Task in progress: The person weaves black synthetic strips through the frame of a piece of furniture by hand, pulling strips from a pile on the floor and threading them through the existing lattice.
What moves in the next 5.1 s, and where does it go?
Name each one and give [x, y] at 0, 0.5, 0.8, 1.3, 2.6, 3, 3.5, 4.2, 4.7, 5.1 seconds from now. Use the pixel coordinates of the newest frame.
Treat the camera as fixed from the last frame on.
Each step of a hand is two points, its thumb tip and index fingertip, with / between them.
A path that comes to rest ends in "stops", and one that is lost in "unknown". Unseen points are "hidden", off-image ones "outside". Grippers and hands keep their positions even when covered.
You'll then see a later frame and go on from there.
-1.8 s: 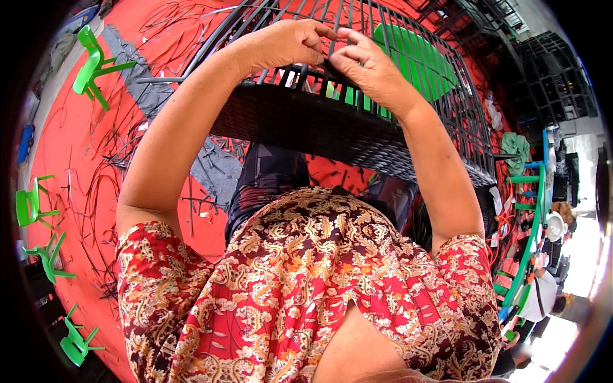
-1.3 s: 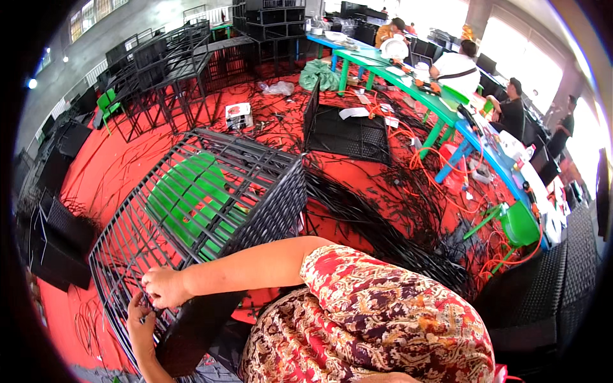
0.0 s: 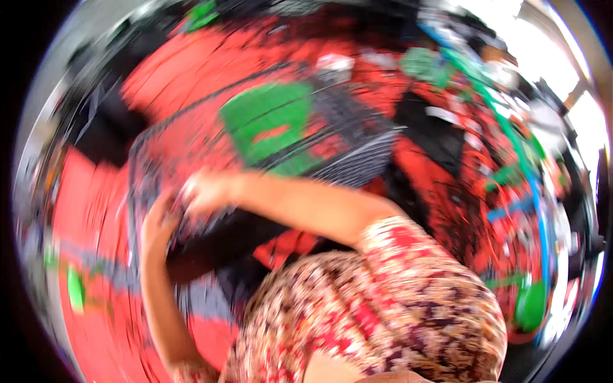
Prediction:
black woven furniture frame: [254, 177] [228, 191] [231, 195] [225, 194] stops
black synthetic strip: [196, 206] [207, 194] [206, 197] [205, 192] [204, 196] [213, 190] [217, 189] [215, 192] [220, 187] [221, 186]
left hand: [176, 216]/[171, 194] [184, 205]/[185, 197] [196, 209]/[196, 198] [189, 208]/[190, 203] [168, 219]/[170, 217] [152, 227]/[151, 220] [163, 227]/[165, 220] [136, 235]/[137, 238] [146, 239]/[148, 238] [153, 234]/[154, 230]
right hand: [192, 214]/[193, 210] [202, 193]/[212, 194] [201, 198]/[214, 196] [197, 199]/[197, 191] [172, 209]/[170, 197] [163, 213]/[172, 212] [167, 222]/[176, 219] [152, 236]/[155, 226] [159, 233]/[165, 227] [159, 230]/[164, 227]

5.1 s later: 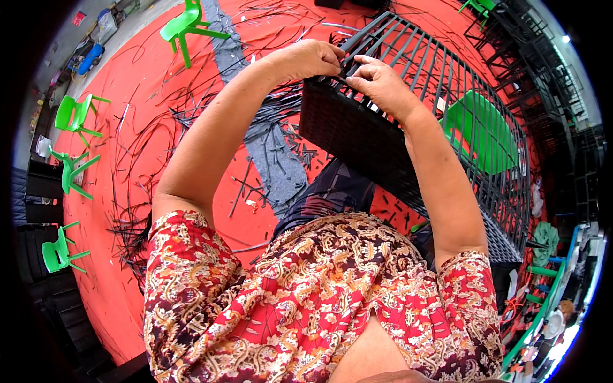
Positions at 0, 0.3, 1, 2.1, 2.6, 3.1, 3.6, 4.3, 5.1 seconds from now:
black woven furniture frame: [424, 131] [424, 131] [421, 131] [415, 129] [415, 139] [450, 162] [405, 132] [401, 130] [416, 130]
black synthetic strip: [428, 127] [428, 127] [424, 128] [415, 121] [410, 139] [425, 149] [405, 133] [399, 128] [415, 129]
left hand: [338, 75]/[339, 74] [335, 66]/[337, 65] [332, 81]/[341, 78] [255, 55]/[253, 51] [220, 39]/[234, 34] [224, 33]/[232, 34] [247, 41]/[251, 45] [245, 38]/[251, 40] [233, 46]/[245, 44]
right hand: [348, 80]/[351, 84] [345, 80]/[353, 88] [352, 81]/[358, 90] [410, 136]/[412, 119] [442, 231]/[446, 224] [520, 255]/[521, 249] [522, 217]/[518, 217] [520, 227]/[523, 242] [515, 240]/[520, 233]

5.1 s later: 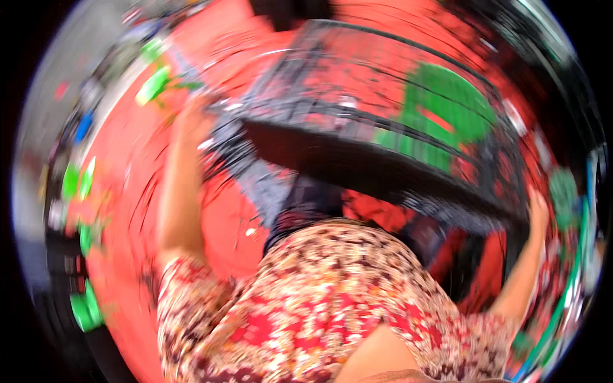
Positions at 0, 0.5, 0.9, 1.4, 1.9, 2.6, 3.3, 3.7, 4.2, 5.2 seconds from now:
black woven furniture frame: [388, 124] [420, 142] [411, 141] [384, 133] [417, 138] [399, 140] [383, 135] [386, 131] [384, 133] [402, 133]
black synthetic strip: [393, 123] [400, 140] [395, 139] [387, 131] [395, 134] [383, 164] stops
black synthetic strip: hidden [399, 84] [399, 84] [399, 84] [399, 84] [400, 97] [405, 92] [414, 93] [405, 96] [408, 96]
left hand: [201, 98]/[212, 93] [206, 82]/[208, 85] [203, 85]/[208, 86] [208, 84]/[211, 87] [206, 69]/[207, 72] [215, 53]/[214, 58] [245, 53]/[247, 58] [256, 55]/[257, 57] [244, 50]/[242, 50] [232, 54]/[232, 52]
right hand: [527, 198]/[530, 188] [524, 186]/[525, 200] [524, 186]/[523, 199] [528, 186]/[526, 197] [526, 171]/[525, 185] [522, 153]/[525, 163] [527, 165]/[527, 173] [530, 158]/[533, 168] [526, 147]/[529, 161] [520, 146]/[515, 149]

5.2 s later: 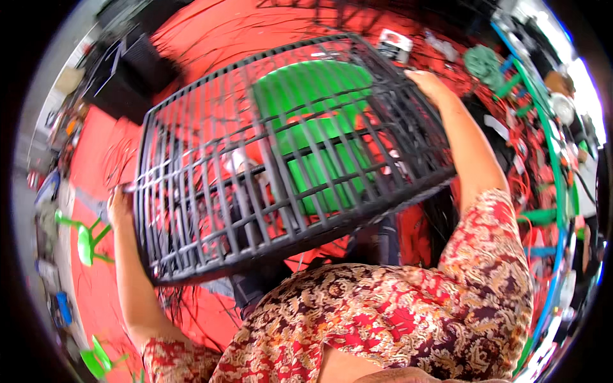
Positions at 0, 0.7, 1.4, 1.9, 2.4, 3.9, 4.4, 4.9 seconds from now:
black woven furniture frame: [283, 158] [282, 164] [273, 166] [284, 149] [274, 152] [284, 150] [273, 164] [253, 155]
black synthetic strip: [292, 199] [292, 199] [273, 183] [261, 171] [229, 215] [229, 215] hidden hidden
black synthetic strip: [263, 124] [262, 133] [234, 156] [196, 191] [196, 191] [196, 191] hidden hidden
left hand: [122, 187]/[121, 185] [138, 185]/[137, 183] [131, 248]/[135, 244] [148, 226]/[151, 220] [163, 209]/[157, 199] [190, 226]/[174, 217] [161, 241]/[153, 225] [216, 238]/[199, 202]
right hand: [406, 74]/[404, 78] [419, 76]/[425, 78] [424, 110]/[422, 115] [448, 107]/[457, 115] [412, 120]/[414, 101] [307, 204]/[301, 184] [349, 247]/[351, 241] [394, 257]/[394, 257]

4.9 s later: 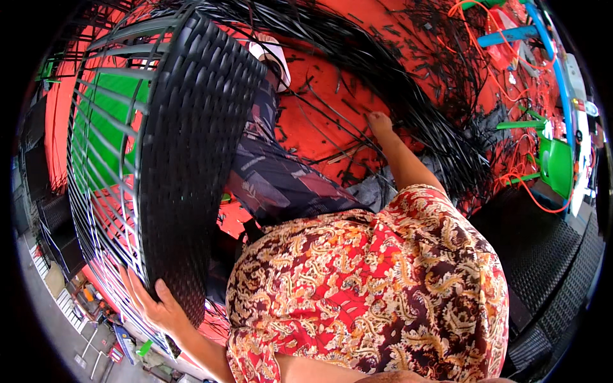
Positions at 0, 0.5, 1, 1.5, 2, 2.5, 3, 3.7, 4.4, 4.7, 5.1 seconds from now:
black woven furniture frame: [153, 163] [175, 195] [177, 200] [181, 175] [172, 159] stops
black synthetic strip: hidden hidden [358, 93] [367, 95] [312, 135] [251, 92] [213, 155] [283, 213] [252, 180] [245, 160] [258, 148]
left hand: [155, 279]/[127, 267] [183, 363]/[141, 345] [190, 376]/[145, 361] [176, 312]/[146, 299] [263, 195]/[279, 178] [233, 174]/[253, 175] [236, 172]/[256, 172] [215, 242]/[244, 221] [239, 237]/[241, 168] [213, 186]/[224, 181] [277, 183]/[290, 170]
right hand: [368, 114]/[370, 113] [352, 92]/[357, 84] [361, 99]/[361, 94] [369, 96]/[368, 101] [358, 170]/[351, 174] [441, 162]/[442, 163] [342, 139]/[337, 139] [339, 96]/[339, 97] [283, 192]/[283, 190] [349, 164]/[349, 155] [269, 204]/[248, 186]

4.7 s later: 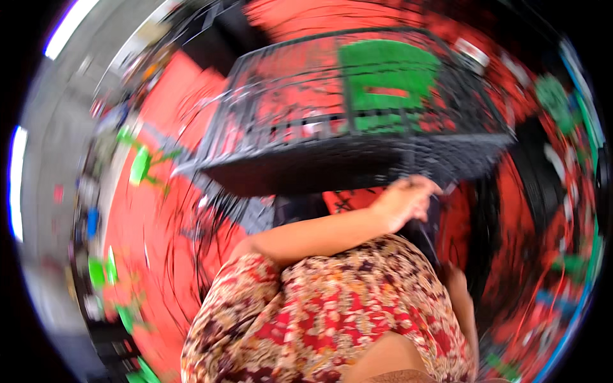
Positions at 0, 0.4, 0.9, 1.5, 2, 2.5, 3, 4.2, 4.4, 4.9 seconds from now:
black woven furniture frame: [345, 120] [345, 120] [345, 120] [350, 118] [354, 120] [361, 127] [359, 126] [349, 136] [333, 127] [318, 106]
black synthetic strip: [421, 196] [477, 208] [474, 179] [511, 192] [454, 60] [438, 61] [447, 65] [534, 125] hidden hidden
left hand: [430, 186]/[435, 193] [442, 230]/[450, 234] [272, 131]/[278, 124] [214, 98]/[219, 95] [264, 86]/[267, 74] [256, 84]/[259, 78] [255, 87]/[257, 82] [241, 89]/[243, 84] [236, 86]/[238, 81] [254, 78]/[259, 57]
right hand: [438, 270]/[441, 265] [444, 235]/[441, 213] [463, 200]/[457, 205] [486, 214]/[482, 215] [391, 69]/[385, 51] [374, 69]/[372, 61] [490, 76]/[491, 72] [559, 149]/[558, 139] [534, 276]/[536, 273] [452, 300]/[454, 301]

